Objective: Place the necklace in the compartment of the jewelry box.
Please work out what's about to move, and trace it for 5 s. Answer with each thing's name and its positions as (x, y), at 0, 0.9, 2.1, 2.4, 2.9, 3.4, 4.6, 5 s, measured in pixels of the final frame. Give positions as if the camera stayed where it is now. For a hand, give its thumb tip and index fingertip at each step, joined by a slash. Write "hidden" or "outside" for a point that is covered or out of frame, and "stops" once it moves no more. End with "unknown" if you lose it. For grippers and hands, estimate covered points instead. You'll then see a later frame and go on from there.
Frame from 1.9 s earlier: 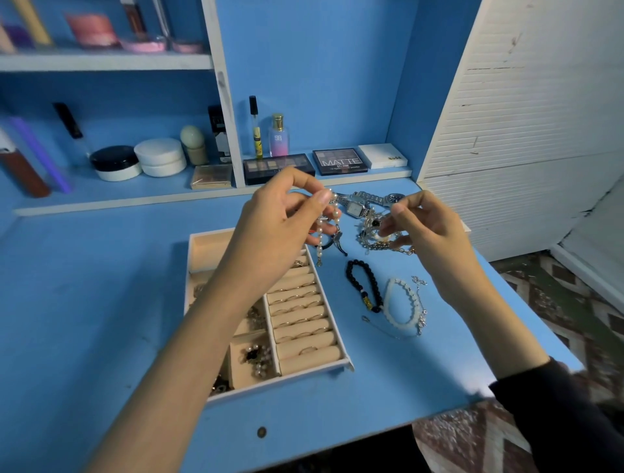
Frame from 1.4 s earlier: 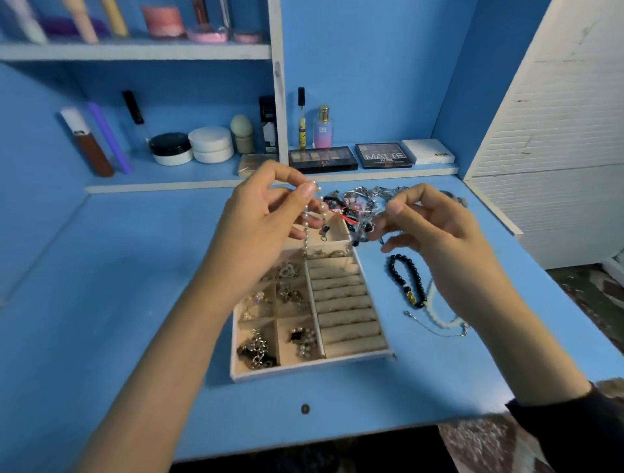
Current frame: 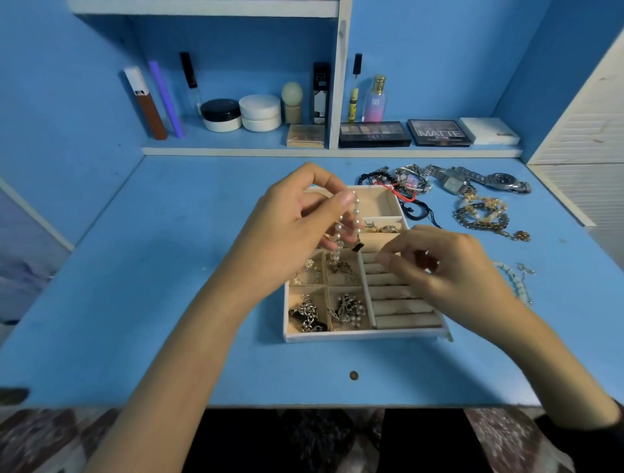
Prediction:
pearl bead chain: (347, 229) (346, 311) stops
thin silver necklace: hidden hidden hidden (530, 306) (544, 267) (523, 182) (346, 200) (329, 206)
gold chain bracelet: (513, 234) (513, 234) (513, 234) (513, 234) (513, 234) (520, 220) (379, 228) (345, 251)
left hand: (352, 196)/(351, 201) (344, 316)/(353, 300) (556, 315)/(535, 302) (554, 302)/(544, 296) (553, 257)/(546, 259) (549, 160)/(552, 160) (348, 178)/(351, 173) (327, 185)/(330, 185)
right hand: (378, 257)/(381, 266) (399, 241)/(394, 246) (550, 251)/(541, 248) (554, 248)/(543, 246) (535, 237)/(522, 218) (530, 215)/(529, 220) (387, 207)/(386, 208) (356, 231)/(353, 231)

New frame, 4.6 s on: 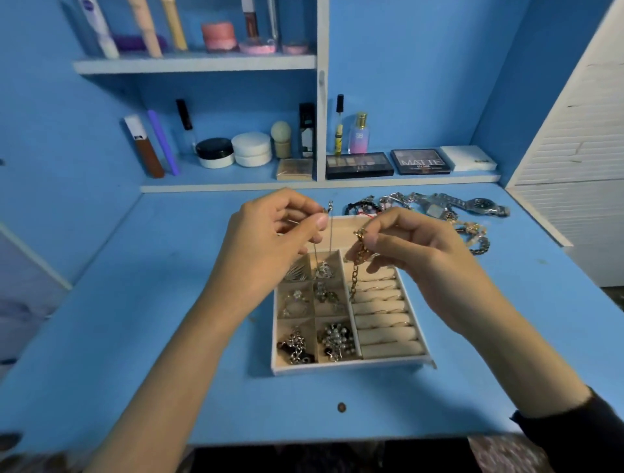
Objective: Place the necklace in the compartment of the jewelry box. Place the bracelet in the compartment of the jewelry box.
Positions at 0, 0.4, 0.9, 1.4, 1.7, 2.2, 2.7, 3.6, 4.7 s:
thin silver necklace: (326, 237) (310, 242) (308, 245) (327, 264) (330, 284) (335, 303) (332, 301) (327, 299) (327, 299)
gold chain bracelet: (358, 261) (325, 286) (295, 344) stops
white bead bracelet: (488, 308) (488, 308) (488, 308) (488, 308) (488, 308) (488, 308) (488, 308) (475, 254) (301, 238)
black bead bracelet with gold charm: (447, 283) (447, 283) (447, 283) (447, 283) (447, 283) (447, 283) (447, 283) (447, 283) (345, 278)
left hand: (326, 216)/(328, 212) (307, 224)/(309, 224) (301, 231)/(304, 232) (320, 243)/(323, 245) (330, 269)/(330, 268) (337, 294)/(341, 294) (429, 273)/(432, 268) (477, 228)/(476, 231) (292, 215)/(294, 218)
right hand: (363, 242)/(361, 243) (333, 267)/(330, 267) (290, 331)/(289, 328) (356, 266)/(356, 277) (375, 256)/(372, 265) (389, 253)/(383, 255) (487, 244)/(480, 242) (491, 260)/(486, 254) (355, 252)/(362, 257)

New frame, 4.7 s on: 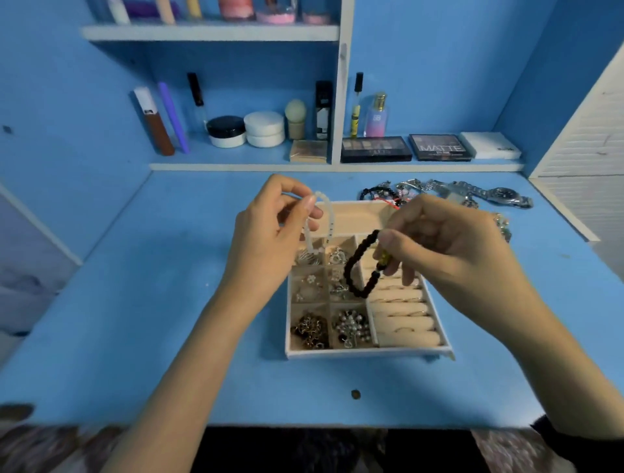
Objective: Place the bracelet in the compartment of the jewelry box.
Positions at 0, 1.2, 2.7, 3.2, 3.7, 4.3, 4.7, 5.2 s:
white bead bracelet: (319, 220) (307, 232) (308, 271) (320, 279) (301, 289) stops
black bead bracelet with gold charm: (366, 263) (308, 322) (307, 327) stops
left hand: (310, 196)/(313, 200) (304, 203)/(303, 208) (314, 252)/(309, 255) (321, 279)/(322, 278) (295, 278)/(301, 272) (303, 277)/(311, 275) (357, 242)/(362, 242) (459, 243)/(465, 245)
right hand: (378, 237)/(385, 243) (301, 323)/(282, 284) (341, 259)/(329, 256) (327, 274)/(321, 260) (315, 286)/(307, 282) (350, 252)/(346, 252) (421, 239)/(410, 237) (472, 227)/(479, 222)

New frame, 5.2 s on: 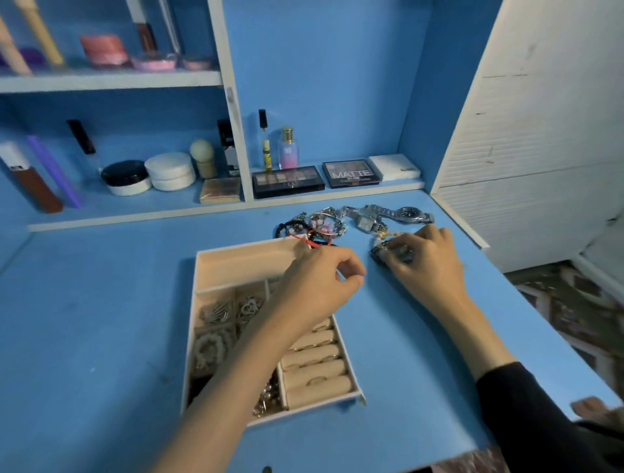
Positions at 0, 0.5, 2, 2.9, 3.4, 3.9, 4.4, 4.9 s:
smoky gray bead bracelet: (385, 256) (400, 253) (191, 263) (186, 270) stops
gold and pale bead bracelet: (389, 241) (412, 226) (251, 271) (241, 294) (248, 300) (245, 303) (241, 305) (244, 298)
left hand: (365, 274)/(370, 275) (382, 256)/(391, 243) (169, 240)/(170, 239) (168, 251)/(166, 248) (164, 252)/(164, 249) (167, 253)/(166, 249) stops
right hand: (384, 250)/(390, 244) (421, 215)/(421, 219) (270, 255)/(270, 260) (251, 287)/(250, 291) (229, 284)/(230, 274) (261, 300)/(255, 295) (241, 300)/(234, 294) (245, 280)/(237, 277)

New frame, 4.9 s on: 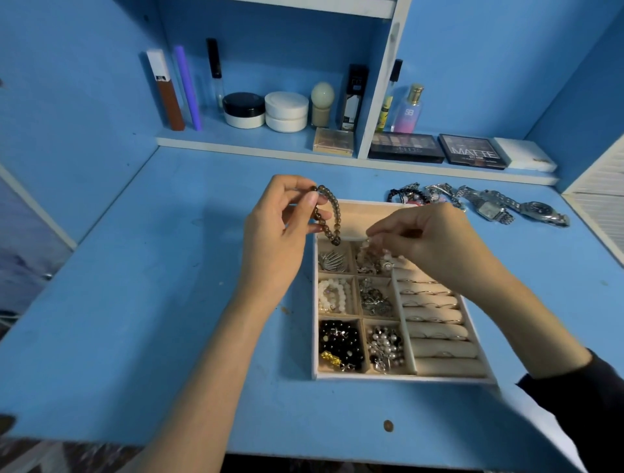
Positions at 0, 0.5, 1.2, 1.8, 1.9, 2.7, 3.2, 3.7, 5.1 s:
smoky gray bead bracelet: (328, 215) (328, 215) (327, 214) (328, 215) (328, 215) (327, 215) (328, 215) (329, 215) (331, 260)
left hand: (313, 193)/(317, 188) (314, 194)/(318, 189) (313, 194)/(317, 190) (314, 194)/(318, 190) (313, 193)/(317, 188) (313, 193)/(317, 190) (313, 194)/(318, 192) (317, 193)/(321, 191) (326, 265)/(339, 242)
right hand: (373, 238)/(365, 233) (368, 255)/(372, 253) (378, 257)/(369, 248) (384, 231)/(390, 227) (387, 240)/(391, 240) (379, 259)/(372, 254) (357, 262)/(342, 250) (342, 273)/(332, 268) (350, 259)/(327, 256)

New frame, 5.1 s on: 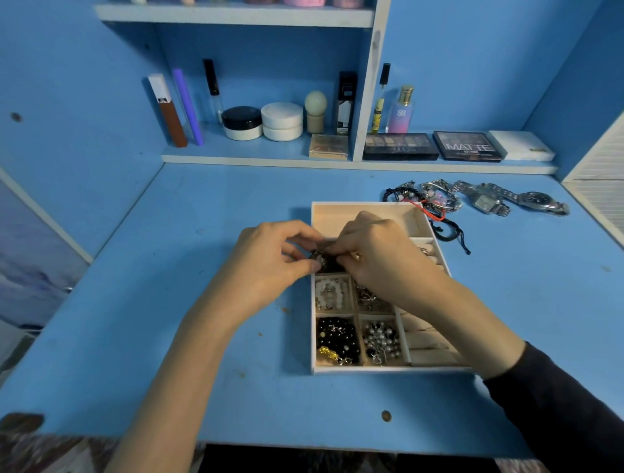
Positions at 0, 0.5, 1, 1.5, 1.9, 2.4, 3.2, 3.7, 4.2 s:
red cord bracelet: (429, 211) (429, 211) (429, 211) (429, 211) (429, 211) (429, 211) (445, 214) (414, 159) (342, 213)
black cord bracelet: (447, 230) (447, 230) (447, 230) (447, 230) (447, 230) (447, 230) (448, 231) (485, 194) (419, 175)
left hand: (321, 265)/(332, 242) (333, 242)/(337, 240) (345, 262)/(353, 237) (338, 266)/(338, 267) (348, 313)/(346, 311) (355, 308)/(353, 305) (441, 206)/(435, 205) (411, 131)/(414, 137) (336, 191)/(337, 193)
right hand: (346, 258)/(324, 256) (366, 242)/(357, 239) (378, 262)/(369, 261) (374, 274)/(380, 276) (377, 319)/(376, 316) (374, 312)/(374, 309) (447, 243)/(446, 235) (498, 193)/(501, 194) (441, 163)/(438, 170)

